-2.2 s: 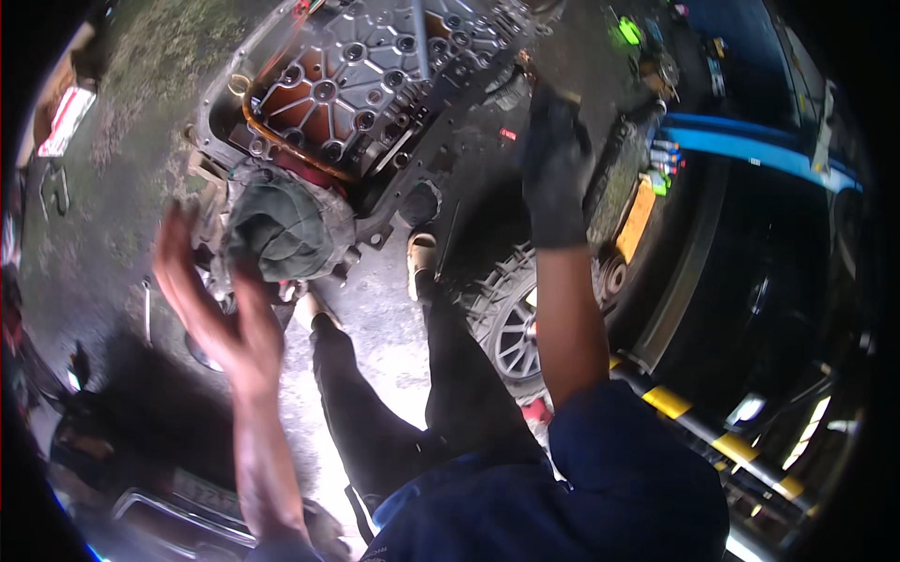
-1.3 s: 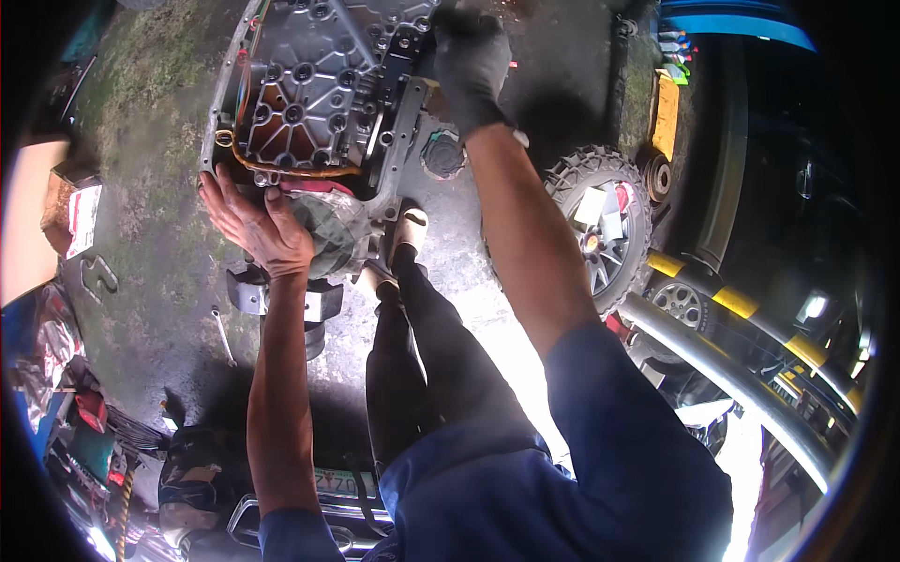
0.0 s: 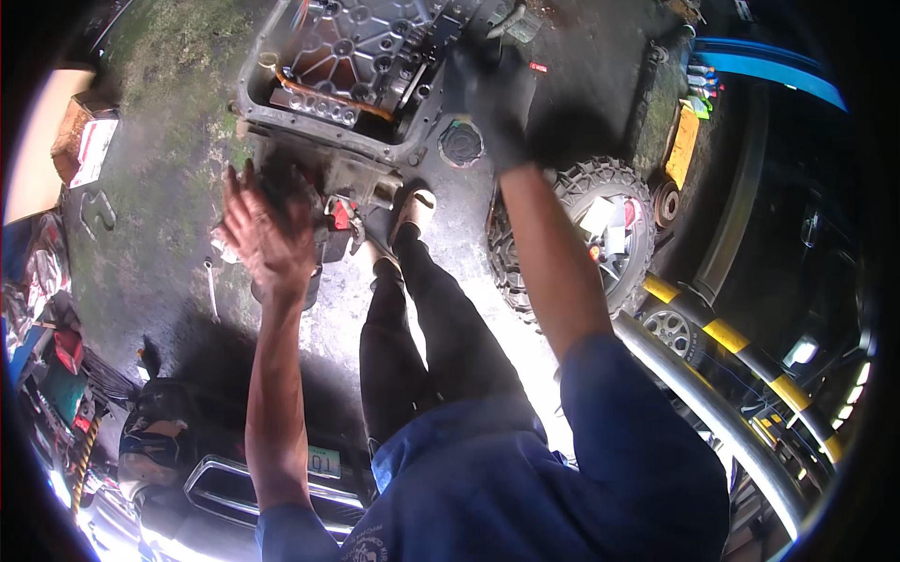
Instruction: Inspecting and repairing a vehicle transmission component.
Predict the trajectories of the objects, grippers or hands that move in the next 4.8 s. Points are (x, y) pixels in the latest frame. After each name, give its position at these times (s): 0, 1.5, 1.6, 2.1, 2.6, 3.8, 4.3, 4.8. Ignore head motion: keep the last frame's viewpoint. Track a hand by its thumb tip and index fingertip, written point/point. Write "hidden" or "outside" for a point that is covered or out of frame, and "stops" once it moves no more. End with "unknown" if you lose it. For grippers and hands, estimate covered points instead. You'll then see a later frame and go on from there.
sandpaper-wrapped yellow block: (475, 59) (484, 37) (479, 39) (467, 37) (479, 35) (456, 60) (480, 39) (495, 25)
left hand: (297, 195)/(249, 169) (282, 196)/(257, 178) (283, 198)/(256, 178) (276, 202)/(251, 186) (281, 197)/(255, 180) stops
right hand: (456, 51)/(478, 51) (465, 36)/(467, 41) (450, 45)/(456, 46) (444, 48)/(474, 38) (449, 38)/(472, 35) (439, 59)/(459, 55) (460, 46)/(476, 44) (476, 32)/(484, 23)

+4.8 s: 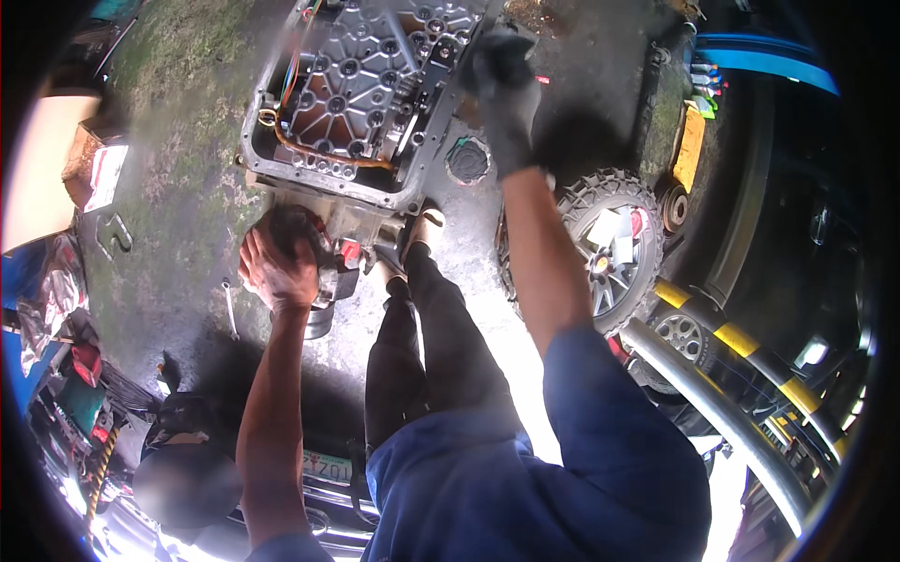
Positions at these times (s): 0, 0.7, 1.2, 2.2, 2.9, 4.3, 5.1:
grey-green rag: (290, 230) (287, 233) (287, 239) (292, 229) (311, 235) (303, 236) (308, 227)
sandpaper-wrapped yellow block: (498, 49) (493, 43) (473, 66) (433, 140) (482, 193) (431, 194) (444, 154)
left hand: (298, 237)/(268, 213) (292, 237)/(266, 214) (294, 238)/(267, 218) (304, 230)/(268, 197) (322, 236)/(305, 198) (317, 246)/(304, 205) (317, 231)/(298, 191)
right hand: (479, 58)/(487, 47) (468, 58)/(476, 59) (463, 61)/(471, 55) (414, 146)/(441, 143) (463, 200)/(475, 188) (420, 203)/(443, 201) (414, 162)/(440, 156)

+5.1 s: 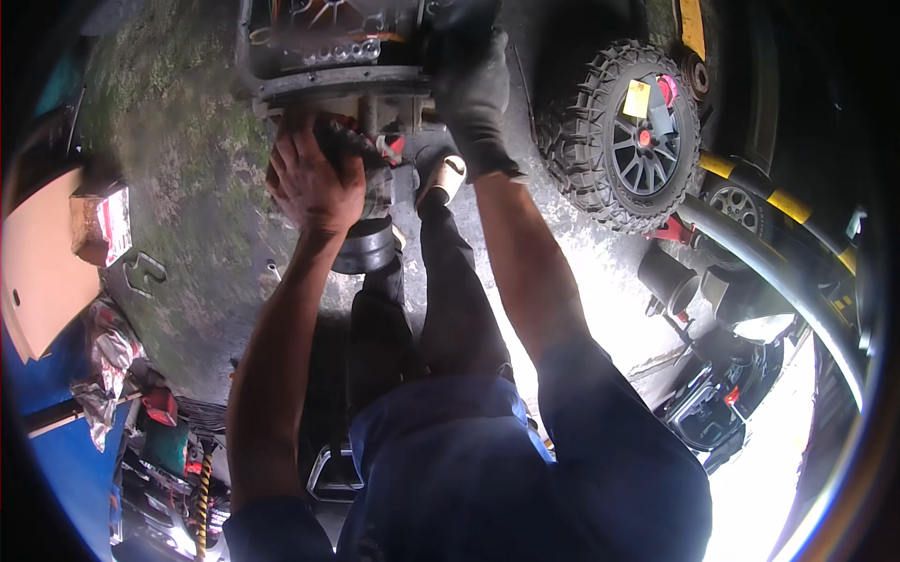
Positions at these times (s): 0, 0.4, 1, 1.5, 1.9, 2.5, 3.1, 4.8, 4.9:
grey-green rag: (337, 143) (338, 150) (343, 153) (345, 149) (346, 150) (345, 148) (351, 143) (313, 177) (313, 177)
sandpaper-wrapped yellow block: (461, 28) (454, 47) (459, 51) (466, 26) (456, 67) (454, 58) (449, 62) (530, 182) (519, 178)
left hand: (349, 145)/(315, 111) (347, 150)/(321, 111) (354, 151)/(323, 119) (355, 154)/(323, 119) (352, 151)/(323, 115) (350, 150)/(321, 120) (354, 154)/(325, 116) (480, 192)/(466, 181) (478, 190)/(463, 181)
right hand: (432, 43)/(458, 33) (436, 50)/(469, 53) (445, 58)/(475, 49) (448, 35)/(476, 38) (444, 66)/(476, 48) (434, 63)/(470, 56) (449, 66)/(468, 56) (545, 212)/(514, 176) (537, 213)/(510, 181)

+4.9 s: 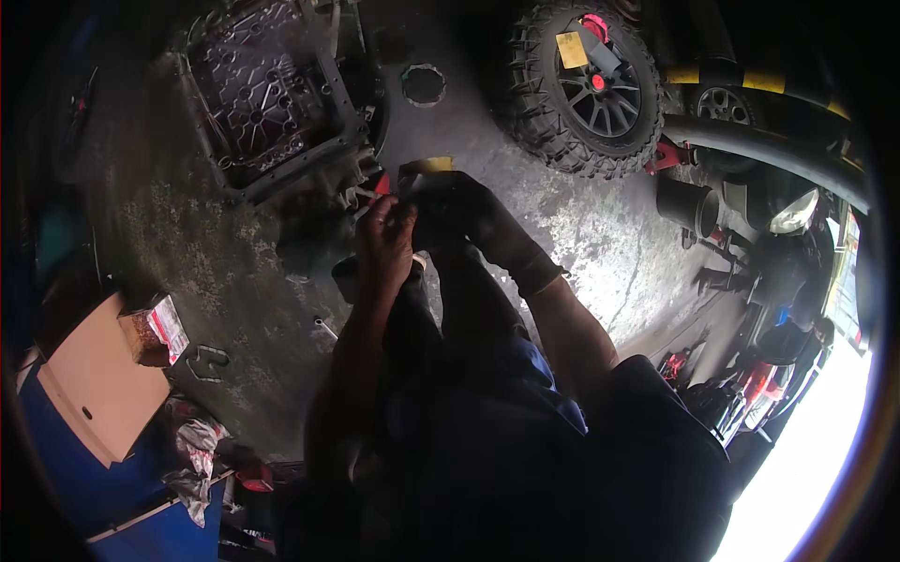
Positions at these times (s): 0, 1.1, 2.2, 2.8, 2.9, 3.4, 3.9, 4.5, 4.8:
grey-green rag: (315, 236) (315, 236) (312, 210) (319, 203) (319, 202) (323, 197) (332, 187) (327, 216) (326, 218)
sandpaper-wrapped yellow block: (427, 185) (392, 122) (347, 106) (347, 64) (356, 74) (363, 106) (352, 37) (343, 66) (348, 61)
left hand: (417, 204)/(408, 201) (364, 192)/(325, 177) (314, 205)/(280, 188) (319, 202)/(285, 184) (315, 202)/(285, 184) (316, 204)/(289, 185) (316, 199)/(294, 182) (325, 209)/(293, 188) (328, 214)/(293, 195)
right hand: (449, 206)/(425, 190) (396, 126)/(390, 123) (348, 102)/(344, 83) (338, 64)/(346, 49) (346, 78)/(357, 61) (356, 110)/(357, 97) (340, 62)/(336, 56) (340, 62)/(350, 51) (341, 72)/(340, 53)

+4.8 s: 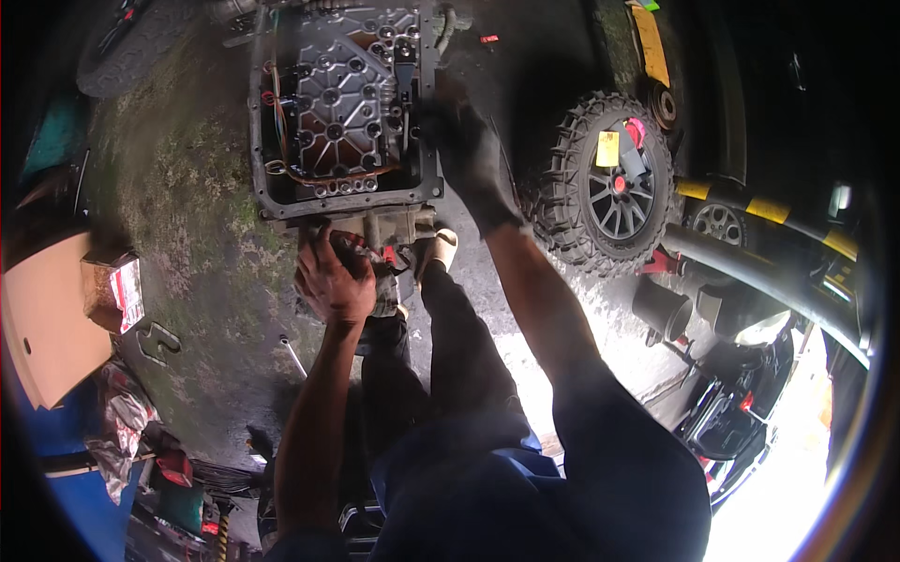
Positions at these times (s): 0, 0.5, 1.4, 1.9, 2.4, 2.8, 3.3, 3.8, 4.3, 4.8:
grey-green rag: (345, 253) (320, 270) (325, 272) (330, 265) (327, 267) (331, 274) (334, 287) stops
sandpaper-wrapped yellow block: (443, 107) (431, 73) (437, 41) outside (435, 1) outside outside outside outside (440, 11)
left hand: (359, 257)/(329, 224) (333, 251)/(287, 243) (351, 244)/(313, 248) (345, 246)/(305, 249) (342, 252)/(304, 250) (336, 258)/(292, 263) (336, 276)/(303, 285) stops
right hand: (433, 116)/(437, 93) (426, 61)/(430, 51) (434, 29)/(443, 27) outside outside outside outside outside outside outside/(449, 5)

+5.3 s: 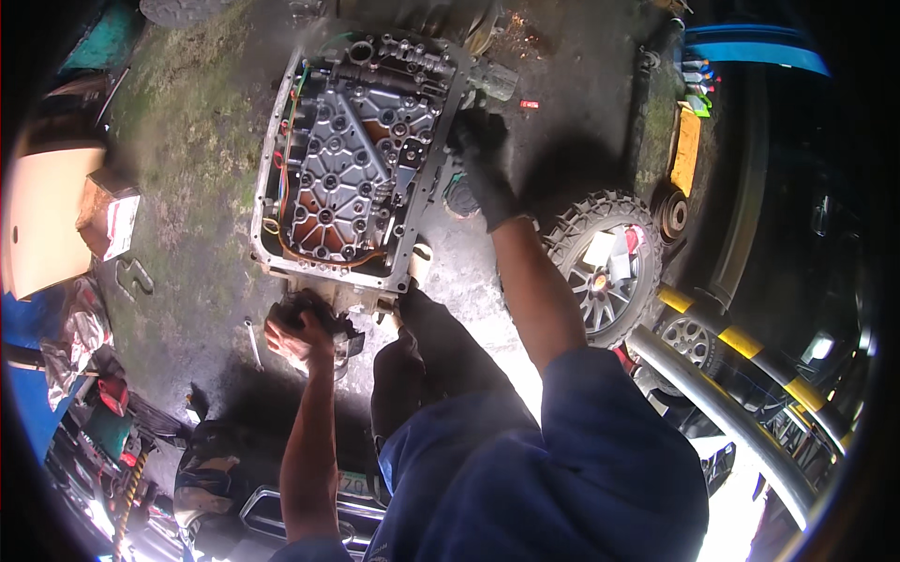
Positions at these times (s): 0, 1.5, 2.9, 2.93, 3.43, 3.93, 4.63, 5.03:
grey-green rag: (300, 312) (306, 305) (307, 319) (305, 326) (306, 323) (306, 325) (305, 329) (304, 334)
sandpaper-wrapped yellow block: (464, 126) (491, 54) (459, 33) (442, 32) (385, 17) (446, 34) (447, 37) (464, 51)
left hand: (304, 312)/(279, 307) (306, 303)/(278, 297) (275, 324)/(268, 339) stops
right hand: (462, 123)/(463, 123) (473, 46)/(491, 42) (426, 35)/(420, 24) (427, 38)/(420, 26) (396, 25)/(390, 12) (441, 47)/(438, 31) (445, 49)/(454, 37) (456, 58)/(458, 49)

